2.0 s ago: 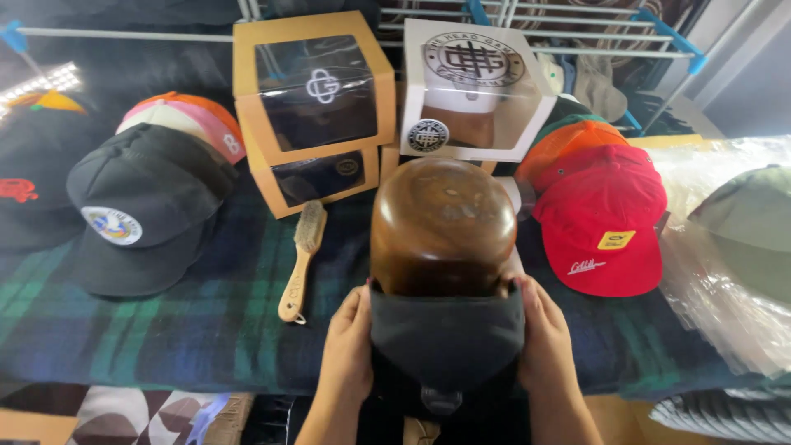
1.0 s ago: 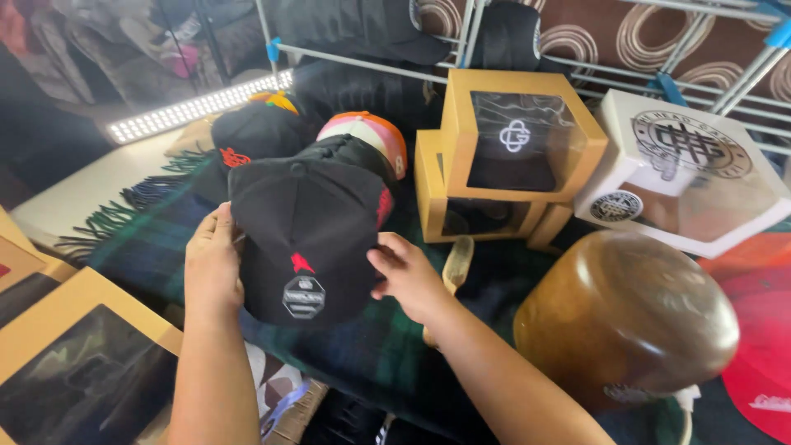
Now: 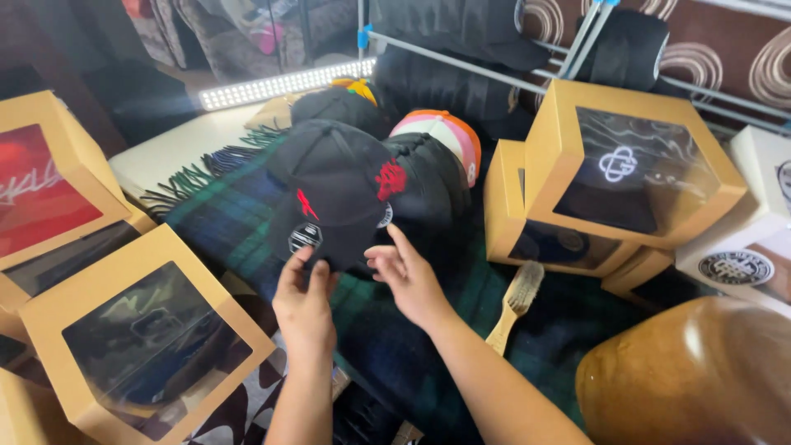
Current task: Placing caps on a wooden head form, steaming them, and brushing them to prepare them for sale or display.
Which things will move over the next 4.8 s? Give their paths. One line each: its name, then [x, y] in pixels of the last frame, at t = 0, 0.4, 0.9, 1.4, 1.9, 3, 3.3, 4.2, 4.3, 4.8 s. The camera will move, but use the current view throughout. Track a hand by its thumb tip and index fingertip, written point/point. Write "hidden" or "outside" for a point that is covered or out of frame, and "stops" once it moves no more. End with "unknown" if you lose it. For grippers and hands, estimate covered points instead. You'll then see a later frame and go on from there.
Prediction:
black cap with red embroidery: [331, 189] [318, 141] [350, 151] stops
left hand: [319, 263]/[311, 250] [288, 191]/[284, 177] [378, 271]/[358, 242] outside [629, 426]/[644, 439] [622, 423]/[640, 436] [622, 422]/[640, 436] [626, 428]/[644, 440] stops
right hand: [381, 260]/[388, 227] [361, 279]/[365, 238] [387, 337]/[378, 300] outside outside outside outside outside outside outside

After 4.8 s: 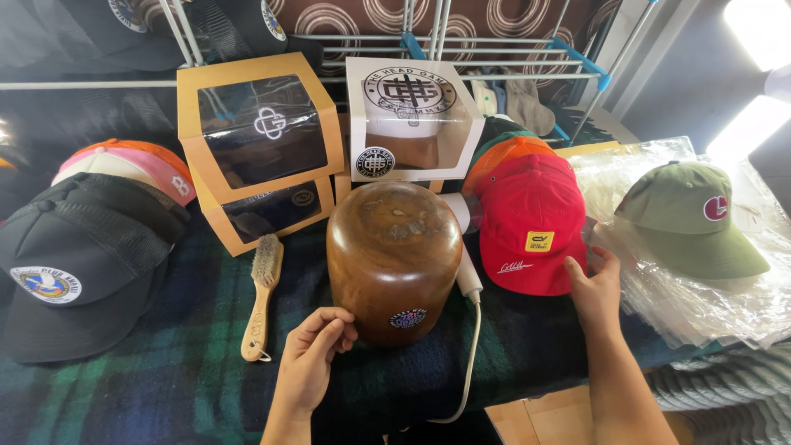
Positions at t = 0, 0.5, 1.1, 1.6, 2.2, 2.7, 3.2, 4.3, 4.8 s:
red cap with yellow patch: [533, 224] [554, 238] [560, 248] [565, 276] [512, 318] [473, 312] [409, 212] [410, 164] [393, 182]
left hand: [339, 320]/[354, 319] [352, 366]/[376, 340] [377, 404]/[395, 360] [390, 405]/[390, 345] [400, 400]/[389, 325] [404, 369]/[399, 325] [356, 256]/[345, 229] [420, 240]/[428, 223] [357, 226]/[355, 229]
right hand: [570, 256]/[593, 250] [607, 273]/[613, 264] [576, 323]/[584, 297] [593, 360]/[602, 331] [614, 346]/[584, 333] [558, 334]/[540, 309] [481, 234]/[472, 203] [500, 241]/[491, 249] [494, 221]/[459, 210]

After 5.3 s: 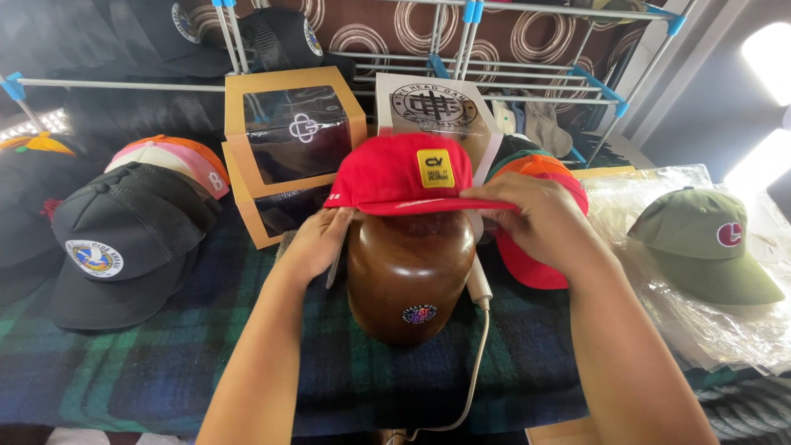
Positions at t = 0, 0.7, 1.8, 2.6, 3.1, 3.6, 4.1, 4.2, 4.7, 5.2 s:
red cap with yellow patch: [405, 177] [422, 208] [425, 217] [425, 218] [420, 231] [411, 267] [410, 266] [411, 264] [411, 265] [418, 270]
left hand: [348, 205]/[357, 217] [361, 193]/[383, 172] [370, 243]/[400, 192] [366, 230]/[397, 189] [364, 248]/[390, 203] [332, 246]/[330, 201] [360, 220]/[368, 187] [360, 221]/[369, 187] [358, 225]/[368, 191] [364, 208]/[382, 190]
right hand: [496, 216]/[464, 196] [481, 268]/[449, 244] [473, 302]/[454, 255] [459, 307]/[447, 246] [490, 311]/[448, 266] [520, 264]/[501, 265] [470, 248]/[462, 213] [471, 246]/[463, 212] [472, 248]/[466, 214] [455, 236]/[453, 215]

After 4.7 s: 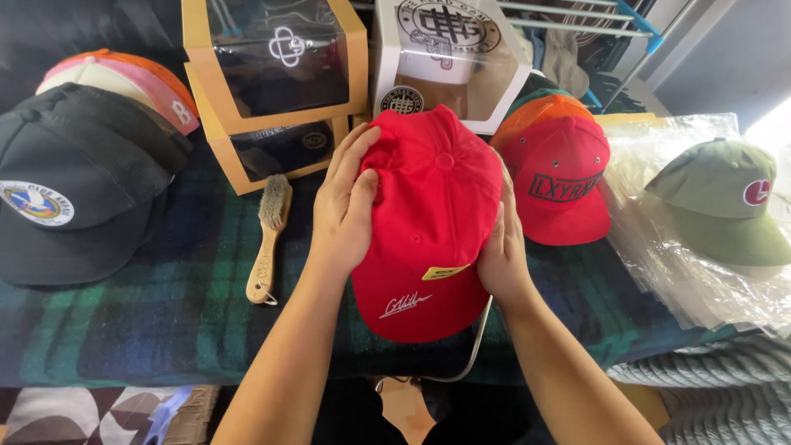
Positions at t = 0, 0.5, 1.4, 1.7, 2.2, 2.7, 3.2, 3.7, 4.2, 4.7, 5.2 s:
left hand: [367, 171]/[379, 129] [372, 149]/[392, 129] [337, 190]/[356, 185] [311, 206]/[331, 197] [355, 158]/[375, 146] [347, 181]/[349, 150] [353, 219]/[339, 184] [351, 220]/[339, 184] stops
right hand: [500, 202]/[493, 160] [469, 185]/[467, 161] [476, 182]/[470, 170] [479, 180]/[469, 170] [483, 174]/[470, 167] [492, 200]/[474, 194] stops

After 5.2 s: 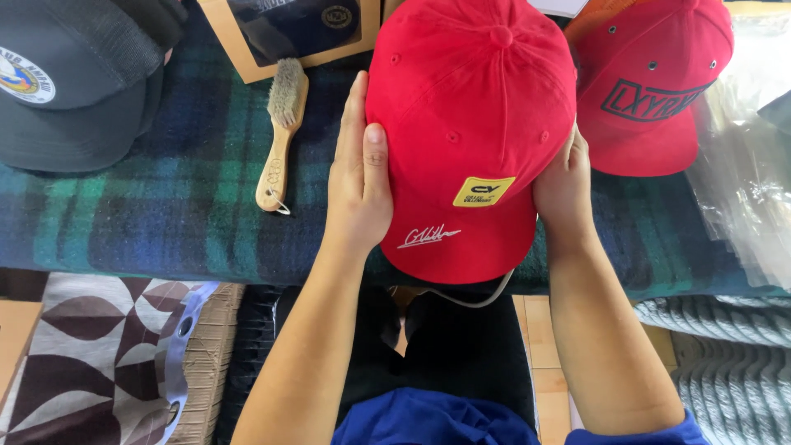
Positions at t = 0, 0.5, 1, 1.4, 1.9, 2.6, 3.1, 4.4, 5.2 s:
right hand: [561, 115]/[530, 102] [556, 124]/[528, 119] [556, 124]/[527, 120] [557, 121]/[528, 117] [556, 122]/[527, 124] [567, 115]/[522, 124] [564, 119]/[521, 129] [568, 129]/[535, 128] [533, 180]/[544, 142]

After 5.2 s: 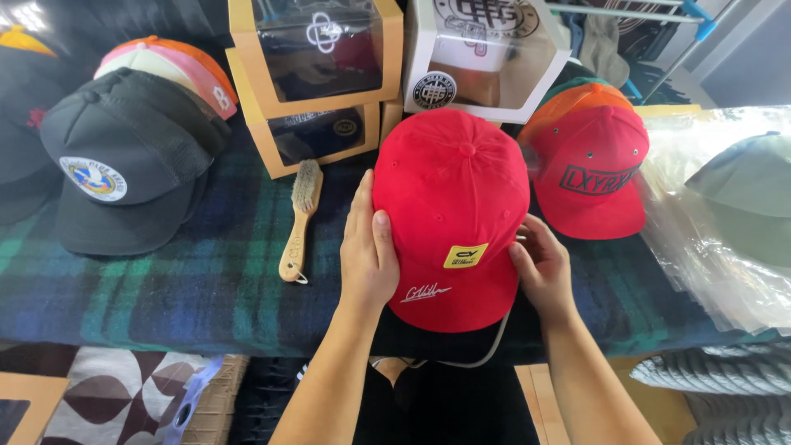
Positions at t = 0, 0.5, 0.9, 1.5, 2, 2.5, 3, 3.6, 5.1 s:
wooden-handled brush: [300, 220] [300, 220] [300, 220] [300, 220] [300, 220] [308, 203] [327, 232] [401, 255] [372, 239]
left hand: [373, 211]/[368, 171] [375, 213]/[369, 170] [375, 212]/[369, 171] [327, 238]/[302, 198] [323, 237]/[302, 200] [328, 236]/[309, 200] [326, 263]/[304, 221] [391, 297]/[372, 261] [363, 266]/[351, 227]
right hand: [507, 243]/[512, 213] [512, 242]/[509, 219] [511, 241]/[506, 218] [513, 246]/[522, 211] [510, 243]/[517, 210] [510, 240]/[516, 206] [507, 254]/[537, 205] [521, 218]/[522, 192] [519, 220]/[514, 203]

